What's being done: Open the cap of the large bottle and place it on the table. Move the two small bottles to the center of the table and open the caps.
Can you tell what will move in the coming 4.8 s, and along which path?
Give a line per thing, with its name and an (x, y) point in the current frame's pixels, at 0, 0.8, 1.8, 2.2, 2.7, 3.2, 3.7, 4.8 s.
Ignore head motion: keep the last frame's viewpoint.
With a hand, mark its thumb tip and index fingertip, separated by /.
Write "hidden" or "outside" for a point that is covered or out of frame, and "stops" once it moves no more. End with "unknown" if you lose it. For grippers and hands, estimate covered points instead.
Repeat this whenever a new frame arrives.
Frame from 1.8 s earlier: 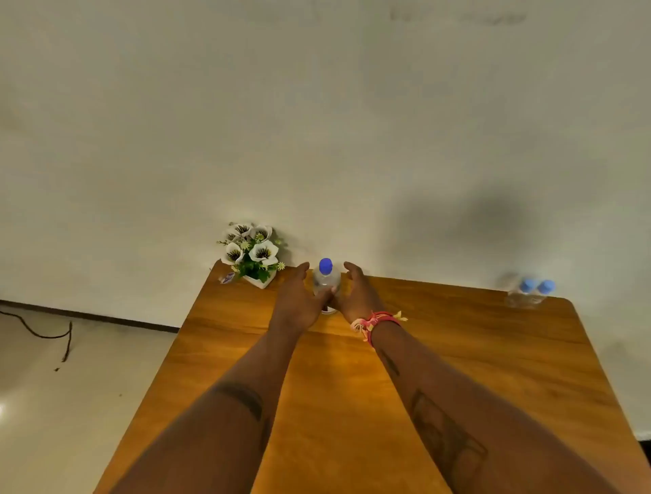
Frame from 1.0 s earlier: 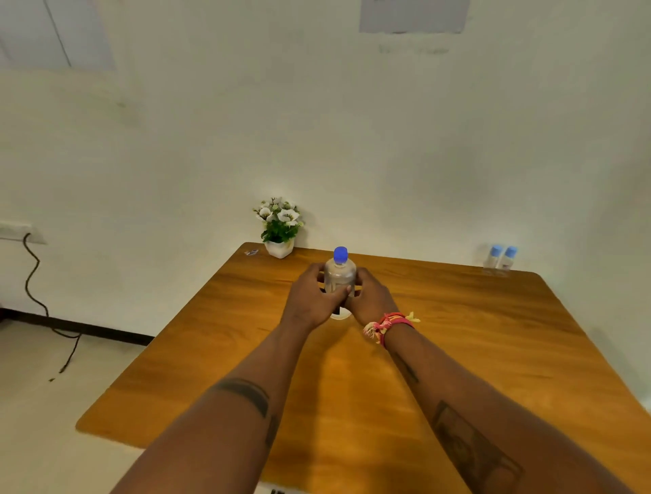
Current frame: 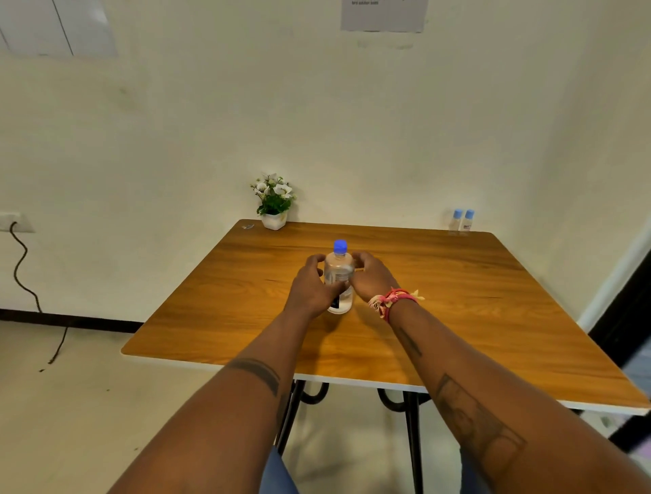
large clear plastic bottle: (339, 280) (339, 279) (340, 278) (341, 277) (339, 276) (323, 257) stops
dark blue bottle cap: (340, 247) (340, 244) (340, 244) (340, 242) (347, 226) (357, 256) (341, 266) (341, 269)
left hand: (350, 282)/(324, 255) (350, 276)/(327, 248) (349, 276)/(330, 249) (350, 274)/(327, 246) (350, 272)/(332, 249) (333, 256)/(318, 235) (323, 269)/(307, 255) (445, 253)/(435, 251)
right hand: (349, 276)/(348, 254) (327, 248)/(346, 236) (327, 248)/(342, 236) (332, 244)/(341, 235) (343, 232)/(345, 224) (352, 257)/(356, 248) (337, 272)/(339, 262) (454, 256)/(460, 252)

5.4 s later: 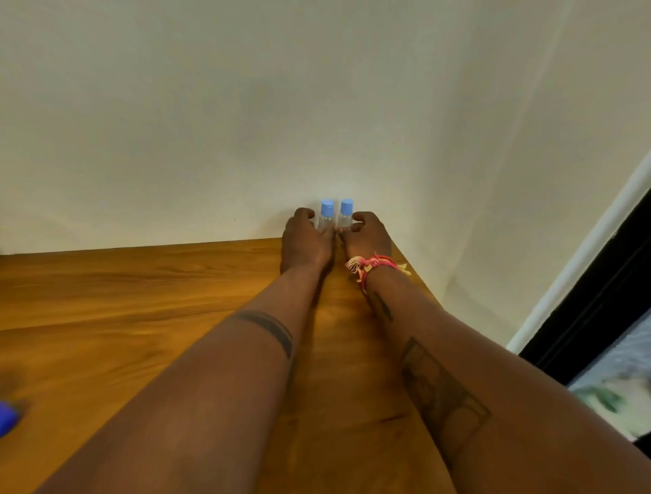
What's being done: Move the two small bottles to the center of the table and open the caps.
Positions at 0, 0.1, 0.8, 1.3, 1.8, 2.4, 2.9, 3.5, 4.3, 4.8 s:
small clear bottle: (325, 225) (324, 225) (160, 351) outside outside outside hidden hidden hidden hidden
small clear bottle: (345, 224) (341, 224) (238, 340) (160, 484) outside outside stops
light blue small cap: (328, 209) (326, 207) (141, 321) outside outside outside outside outside outside outside
light blue small cap: (347, 207) (342, 208) (241, 307) (155, 440) outside (128, 477) stops
left hand: (332, 222)/(311, 212) (331, 221)/(316, 212) (178, 336)/(155, 321) outside outside outside outside outside outside outside
right hand: (341, 226)/(355, 215) (339, 226)/(348, 214) (219, 346)/(245, 319) outside/(174, 467) outside outside outside outside outside outside

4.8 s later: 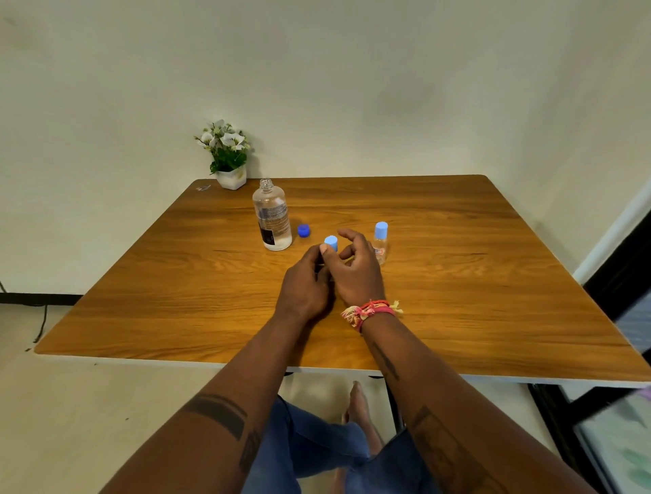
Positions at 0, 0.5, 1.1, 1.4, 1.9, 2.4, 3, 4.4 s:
small clear bottle: hidden (318, 256) (308, 259) stops
light blue small cap: (331, 242) (342, 247) (336, 265) stops
left hand: (330, 258)/(334, 249) (320, 259)/(314, 245) (316, 263)/(301, 247) (311, 271)/(289, 247) (325, 265)/(318, 264) (379, 245)/(378, 235) (381, 245)/(386, 239) (382, 245)/(385, 241)
right hand: (327, 243)/(338, 230) (340, 251)/(344, 246) (331, 269)/(351, 258) (341, 272)/(355, 258) (363, 263)/(371, 260) (373, 236)/(391, 221) (384, 232)/(385, 226) (377, 233)/(385, 225)

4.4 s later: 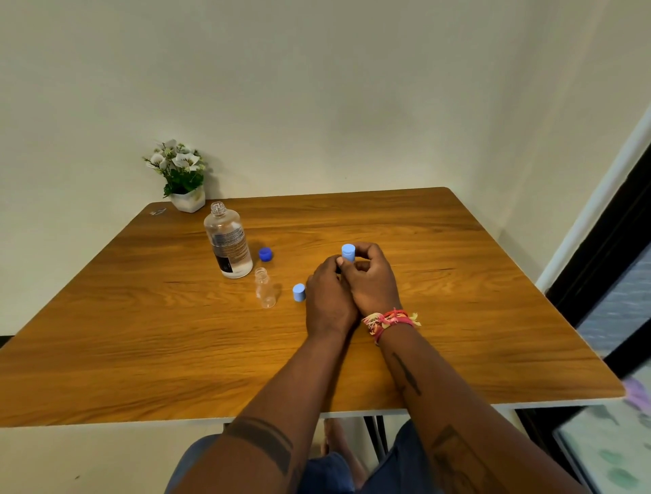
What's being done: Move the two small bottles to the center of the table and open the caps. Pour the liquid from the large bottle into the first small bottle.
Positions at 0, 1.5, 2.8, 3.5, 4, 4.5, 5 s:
large clear plastic bottle: (228, 241) (228, 241) (225, 243) (271, 199) (377, 263) (387, 289) (391, 278)
small clear bottle: hidden (348, 267) (185, 241) (209, 205) (329, 288) (334, 312) (335, 308)
light blue small cap: (348, 252) (367, 263) (364, 265) (364, 265) (364, 265) hidden hidden
left hand: (346, 267)/(349, 262) (353, 267)/(341, 254) (189, 237)/(178, 231) (216, 203)/(202, 189) (339, 294)/(324, 271) (342, 314)/(328, 288) (344, 310)/(330, 285)
right hand: (340, 255)/(348, 246) (369, 273)/(380, 248) (200, 243)/(234, 208) (246, 206)/(268, 160) (354, 295)/(365, 226) (372, 314)/(371, 251) (378, 309)/(374, 245)

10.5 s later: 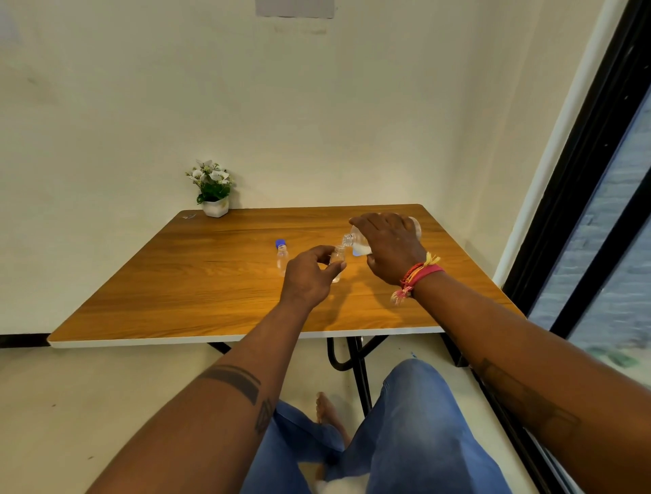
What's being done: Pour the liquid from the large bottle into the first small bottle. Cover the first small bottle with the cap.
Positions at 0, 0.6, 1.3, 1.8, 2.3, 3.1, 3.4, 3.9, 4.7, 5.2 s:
large clear plastic bottle: (380, 236) (374, 245) (391, 248) stops
small clear bottle: (338, 263) (340, 261) (339, 272) (318, 271) (299, 272) stops
light blue small cap: hidden hidden (309, 262) (308, 264) (307, 266) (300, 253) stops
left hand: (343, 259)/(335, 248) (346, 258)/(336, 245) (343, 268)/(335, 256) (324, 269)/(316, 258) (302, 268)/(297, 258) stops
right hand: (370, 260)/(356, 222) (357, 251)/(367, 219) (374, 256)/(406, 234) (344, 266)/(352, 264) (311, 267)/(302, 251) (297, 254)/(302, 249) (301, 257)/(296, 247) (290, 255)/(304, 250) (294, 259)/(298, 251) (297, 262)/(299, 255)

